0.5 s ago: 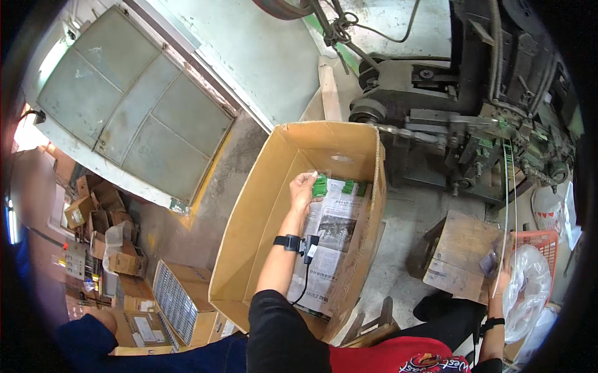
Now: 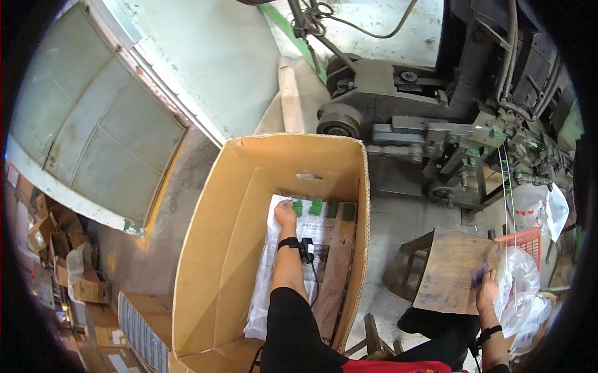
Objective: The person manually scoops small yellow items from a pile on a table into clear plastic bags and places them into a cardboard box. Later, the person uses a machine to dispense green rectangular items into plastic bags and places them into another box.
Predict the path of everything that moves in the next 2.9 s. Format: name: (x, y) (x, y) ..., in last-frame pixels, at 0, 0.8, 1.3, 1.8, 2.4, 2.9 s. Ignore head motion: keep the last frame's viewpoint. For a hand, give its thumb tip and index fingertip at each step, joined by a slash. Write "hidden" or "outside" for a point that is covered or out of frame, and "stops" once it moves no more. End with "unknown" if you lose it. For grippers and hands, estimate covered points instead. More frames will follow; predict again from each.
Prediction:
left hand: (290, 203)/(289, 201) (262, 233)/(266, 228) (378, 229)/(371, 206) unknown
right hand: (485, 284)/(486, 276) (479, 281)/(487, 269) (490, 315)/(497, 306) (484, 358)/(485, 355) outside outside

